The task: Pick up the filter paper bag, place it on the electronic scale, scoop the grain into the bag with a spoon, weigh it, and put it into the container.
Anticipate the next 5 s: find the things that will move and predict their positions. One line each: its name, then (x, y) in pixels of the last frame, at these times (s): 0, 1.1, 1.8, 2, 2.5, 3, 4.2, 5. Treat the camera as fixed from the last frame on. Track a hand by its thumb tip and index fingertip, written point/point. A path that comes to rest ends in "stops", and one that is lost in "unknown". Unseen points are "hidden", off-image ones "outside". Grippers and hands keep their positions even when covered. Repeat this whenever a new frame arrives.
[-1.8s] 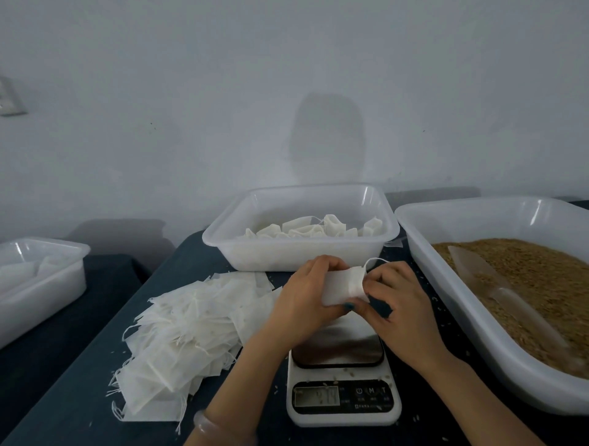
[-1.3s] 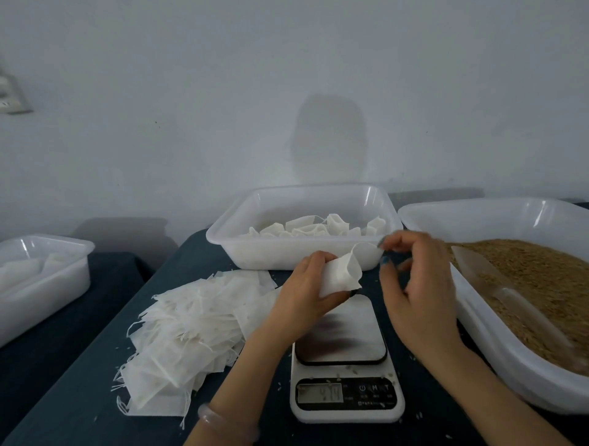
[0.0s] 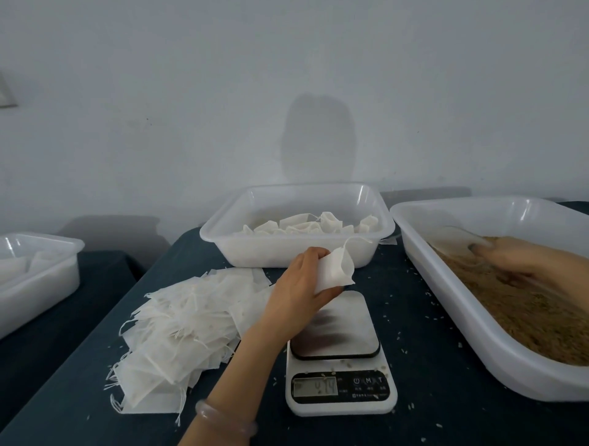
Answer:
white filter paper bag: (333, 270) (325, 263) (325, 266) (325, 266) (334, 276) (336, 281) (316, 274) (331, 303)
clear plastic scoop: (488, 257) (494, 246) (409, 250) (410, 253) (404, 243) (400, 237) (445, 245) (494, 287)
left hand: (343, 285)/(328, 255) (337, 272)/(326, 255) (337, 277)/(327, 260) (338, 279)/(327, 259) (353, 290)/(338, 258) (358, 289)/(344, 262) (320, 253)/(335, 259) (324, 268)/(332, 273)
right hand: (469, 245)/(484, 267) (487, 231)/(478, 239) (394, 228)/(394, 248) (392, 232)/(401, 252) (377, 225)/(384, 240) (371, 222)/(387, 241) (421, 224)/(416, 236) (477, 267)/(482, 276)

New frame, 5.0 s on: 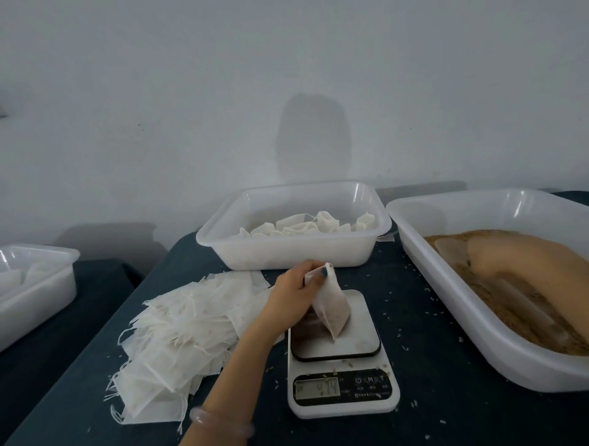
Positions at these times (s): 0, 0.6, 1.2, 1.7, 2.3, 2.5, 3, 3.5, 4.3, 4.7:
white filter paper bag: (330, 303) (320, 309) (323, 309) (326, 254) hidden hidden hidden hidden hidden hidden
white filter paper bag: hidden hidden hidden hidden hidden hidden (261, 322) (304, 239) (336, 272) (336, 282)
left hand: (322, 268)/(330, 273) (303, 255)/(311, 266) (314, 271)/(309, 271) (308, 236)/(326, 233) (350, 204)/(334, 224) (308, 192)/(312, 207) (263, 318)/(246, 314) (296, 245)/(297, 247) (332, 274)/(316, 260) (340, 278)/(323, 264)
right hand: (475, 261)/(480, 270) (365, 268)/(370, 272) (374, 280)/(375, 288) (373, 280)/(373, 288) (369, 286)/(367, 290) (369, 287)/(366, 291) (368, 288)/(366, 293) (363, 273)/(358, 280) (353, 275)/(347, 268) (350, 276)/(369, 276)

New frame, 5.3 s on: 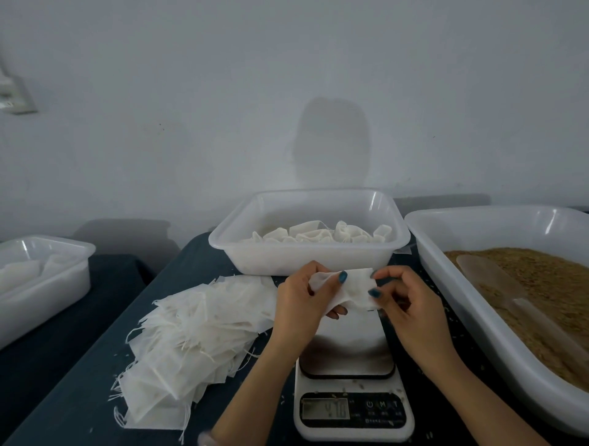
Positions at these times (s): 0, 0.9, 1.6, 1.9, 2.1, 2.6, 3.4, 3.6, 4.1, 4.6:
white filter paper bag: (348, 289) (353, 288) (358, 288) (350, 302) (347, 303) (346, 303) (330, 284) stops
clear plastic scoop: (520, 303) (520, 303) (520, 303) (520, 303) (520, 303) (520, 303) (518, 302) (525, 306) (511, 277) (498, 275)
left hand: (342, 273)/(334, 283) (337, 267)/(339, 288) (350, 276)/(348, 269) (368, 324)/(356, 282) (358, 323)/(350, 285) (367, 319)/(348, 293) (345, 296)/(327, 279) (344, 296)/(327, 280) stops
right hand: (372, 289)/(375, 280) (359, 300)/(363, 283) (361, 296)/(357, 297) (359, 311)/(356, 306) (350, 317)/(352, 306) (362, 311)/(355, 300) (496, 283)/(511, 281) (485, 300)/(513, 303) (508, 288)/(510, 274) (479, 259)/(491, 266)

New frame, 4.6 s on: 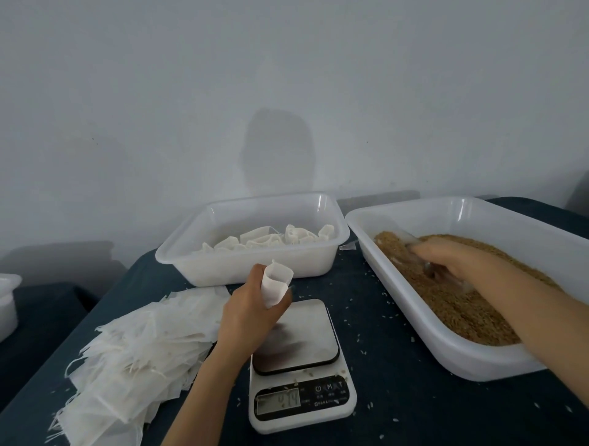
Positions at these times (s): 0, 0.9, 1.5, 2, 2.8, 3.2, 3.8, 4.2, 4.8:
white filter paper bag: (274, 284) (277, 287) (287, 298) (291, 299) (291, 298) (285, 294) (274, 284) (273, 299) (285, 315)
clear plastic scoop: (419, 258) (350, 262) (344, 258) (339, 257) (338, 254) (344, 255) (388, 248) (431, 277) (426, 279)
left hand: (288, 291)/(272, 280) (295, 296)/(281, 283) (310, 303)/(292, 280) (311, 307)/(292, 279) (312, 304)/(294, 281) (305, 296)/(291, 278) (285, 269)/(292, 277) (270, 262)/(285, 258) (257, 274)/(262, 278)
right hand: (405, 247)/(417, 252) (337, 245)/(327, 253) (326, 242)/(325, 256) (317, 244)/(322, 255) (316, 237)/(323, 245) (329, 241)/(332, 256) (369, 230)/(362, 242) (416, 271)/(423, 278) (322, 263)/(311, 245)

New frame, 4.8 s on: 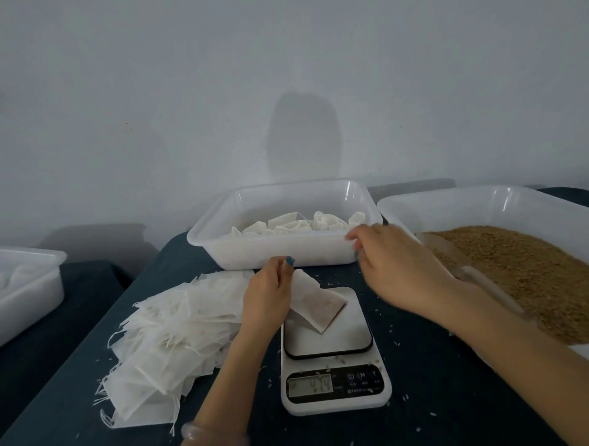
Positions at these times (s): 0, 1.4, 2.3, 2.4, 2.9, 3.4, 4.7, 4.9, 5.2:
white filter paper bag: (315, 302) (290, 264) hidden hidden hidden hidden hidden hidden hidden
white filter paper bag: hidden hidden hidden hidden (242, 290) (240, 285) (330, 252) (347, 266) (350, 277)
left hand: (288, 259)/(292, 263) (278, 246)/(286, 243) (267, 212)/(275, 215) (245, 227)/(255, 226) (237, 280)/(229, 269) (213, 264)/(218, 270) (336, 282)/(343, 268) (333, 284)/(340, 272) (353, 294)/(344, 281)
right hand: (358, 250)/(346, 232) (364, 284)/(365, 295) (363, 285)/(366, 296) (362, 285)/(364, 296) (361, 285)/(364, 296) (362, 287)/(363, 297) (349, 271)/(338, 266) (352, 271)/(346, 261) (350, 271)/(365, 276)

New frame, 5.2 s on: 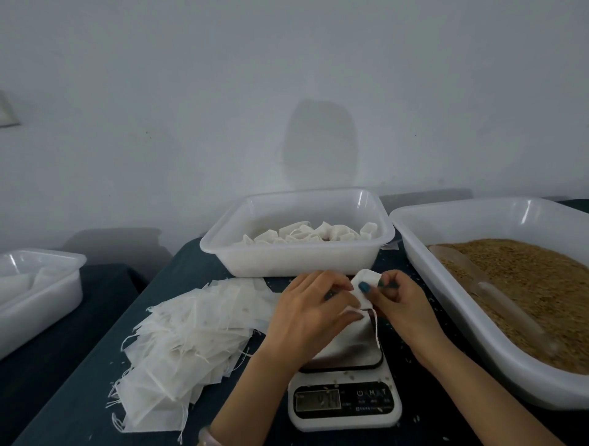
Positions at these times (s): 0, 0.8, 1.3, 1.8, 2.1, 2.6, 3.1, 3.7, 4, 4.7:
white filter paper bag: (360, 290) (345, 299) (353, 313) (349, 316) (340, 307) (340, 301) (342, 312) (339, 311) (334, 306) (314, 280)
left hand: (363, 308)/(354, 294) (342, 303)/(343, 271) (371, 329)/(360, 268) (347, 289)/(345, 284) (337, 277)/(337, 282) (331, 273)/(327, 290) (372, 336)/(362, 298) (350, 331)/(342, 300) (345, 323)/(339, 295) (328, 292)/(314, 271)
right hand: (360, 284)/(375, 289) (352, 293)/(359, 286) (351, 294)/(370, 298) (356, 288)/(359, 289) (353, 293)/(349, 290) (334, 320)/(332, 307) (346, 308)/(339, 313) (335, 317)/(344, 322) (332, 316)/(340, 307) (479, 274)/(504, 271)

